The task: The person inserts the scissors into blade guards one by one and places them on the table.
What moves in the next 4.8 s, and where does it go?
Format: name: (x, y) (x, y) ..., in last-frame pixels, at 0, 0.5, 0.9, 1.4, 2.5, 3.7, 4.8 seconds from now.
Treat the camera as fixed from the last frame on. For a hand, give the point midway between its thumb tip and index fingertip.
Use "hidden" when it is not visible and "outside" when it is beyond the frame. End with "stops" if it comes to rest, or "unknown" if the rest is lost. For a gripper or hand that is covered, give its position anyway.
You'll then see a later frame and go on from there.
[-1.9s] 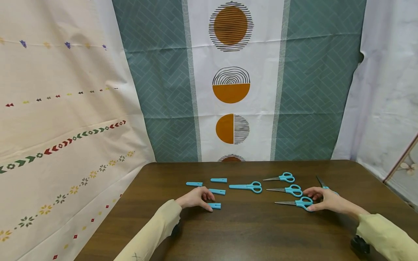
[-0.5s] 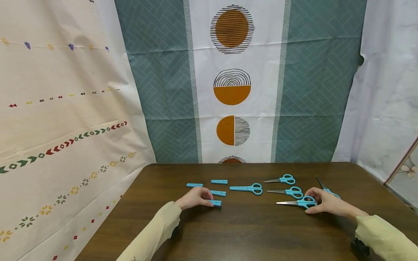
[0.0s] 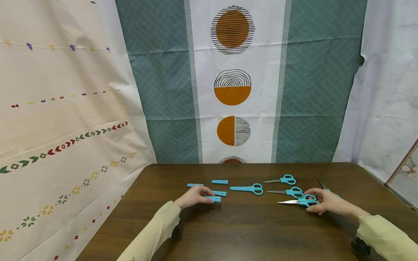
blue blade guard: (213, 199) (214, 196) (214, 194) (215, 191) (218, 187) (223, 183) (225, 181)
blue-handled scissors: (300, 202) (301, 197) (301, 192) (299, 191) (289, 184) (277, 180) (271, 177)
left hand: (212, 200) (214, 198) (214, 196) (215, 193) (219, 189) (225, 185) (228, 183)
right hand: (306, 202) (308, 197) (308, 193) (304, 190) (293, 183) (280, 178) (274, 176)

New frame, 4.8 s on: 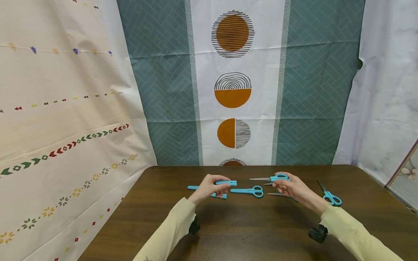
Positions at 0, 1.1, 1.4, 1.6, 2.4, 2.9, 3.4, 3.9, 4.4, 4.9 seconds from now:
blue blade guard: (226, 183) (229, 179) (229, 179) (229, 178) (231, 178) (233, 179) (234, 179) stops
blue-handled scissors: (271, 178) (266, 177) (264, 177) (263, 177) (261, 177) (258, 177) (256, 178) stops
left hand: (229, 184) (231, 181) (231, 181) (231, 180) (233, 180) (235, 181) (236, 181) stops
right hand: (274, 177) (269, 176) (267, 176) (266, 176) (264, 176) (261, 176) (259, 177) stops

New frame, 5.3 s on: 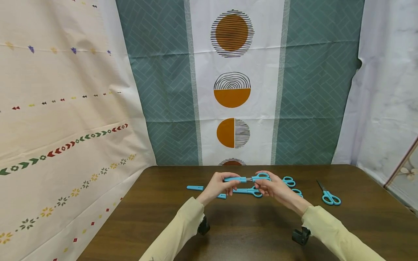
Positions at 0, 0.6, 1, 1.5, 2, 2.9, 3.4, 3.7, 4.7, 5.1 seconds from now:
blue blade guard: (236, 179) (236, 178) (237, 178) (238, 180) (237, 180) (236, 179) (237, 181) (238, 181) (240, 189) (242, 192)
blue-handled scissors: (252, 178) (252, 178) (252, 177) (251, 179) (249, 180) (248, 179) (249, 181) (251, 181) (251, 189) (252, 192)
left hand: (238, 181) (239, 181) (240, 181) (241, 182) (240, 183) (238, 182) (239, 184) (240, 183) (240, 190) (240, 194)
right hand: (255, 177) (254, 175) (254, 175) (252, 178) (252, 180) (255, 179) (255, 181) (256, 182) (257, 189) (258, 192)

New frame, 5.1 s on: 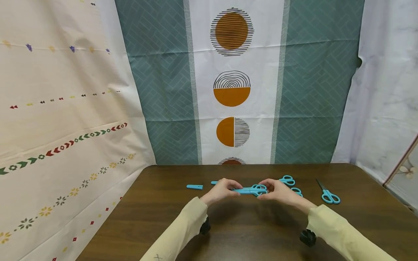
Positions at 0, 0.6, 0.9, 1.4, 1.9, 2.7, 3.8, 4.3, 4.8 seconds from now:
blue blade guard: (242, 191) (243, 197) (243, 198) (243, 200) (244, 202) (244, 203) hidden (241, 203) (241, 203)
blue-handled scissors: (251, 191) (252, 197) (252, 198) (252, 200) (252, 202) stops
left hand: (240, 193) (241, 199) (241, 200) (241, 202) stops
right hand: (257, 192) (257, 197) (258, 200) (258, 202) (259, 205) (259, 205) (259, 205) (260, 203) (262, 198)

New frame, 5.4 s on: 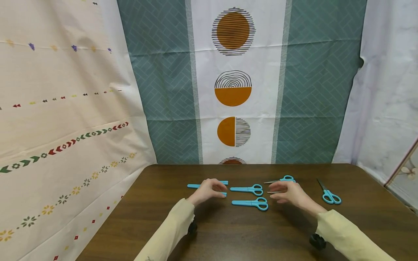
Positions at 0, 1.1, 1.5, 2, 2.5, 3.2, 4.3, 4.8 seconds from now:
blue-handled scissors: (278, 192) (278, 192) (278, 192) (278, 192) (278, 192) (278, 192) (287, 195) (290, 192)
right hand: (269, 192) (287, 188) (291, 189) (292, 191) (291, 191) (290, 194) (291, 192) (292, 190)

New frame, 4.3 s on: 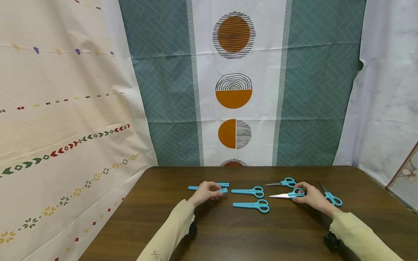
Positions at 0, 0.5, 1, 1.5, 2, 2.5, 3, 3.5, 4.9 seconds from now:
blue blade guard: (221, 191) (220, 190) (219, 187) (218, 187) (219, 186) (221, 186) (222, 185) (225, 184) (227, 181)
blue-handled scissors: (289, 195) (290, 193) (291, 191) (290, 190) (285, 189) (277, 187) (270, 186) (266, 185) (261, 180)
left hand: (220, 193) (220, 191) (220, 188) (219, 187) (220, 187) (222, 187) (224, 187) (227, 186) (229, 181)
right hand: (292, 194) (293, 191) (295, 189) (295, 187) (290, 186) (283, 184) (275, 182) (271, 181) (267, 176)

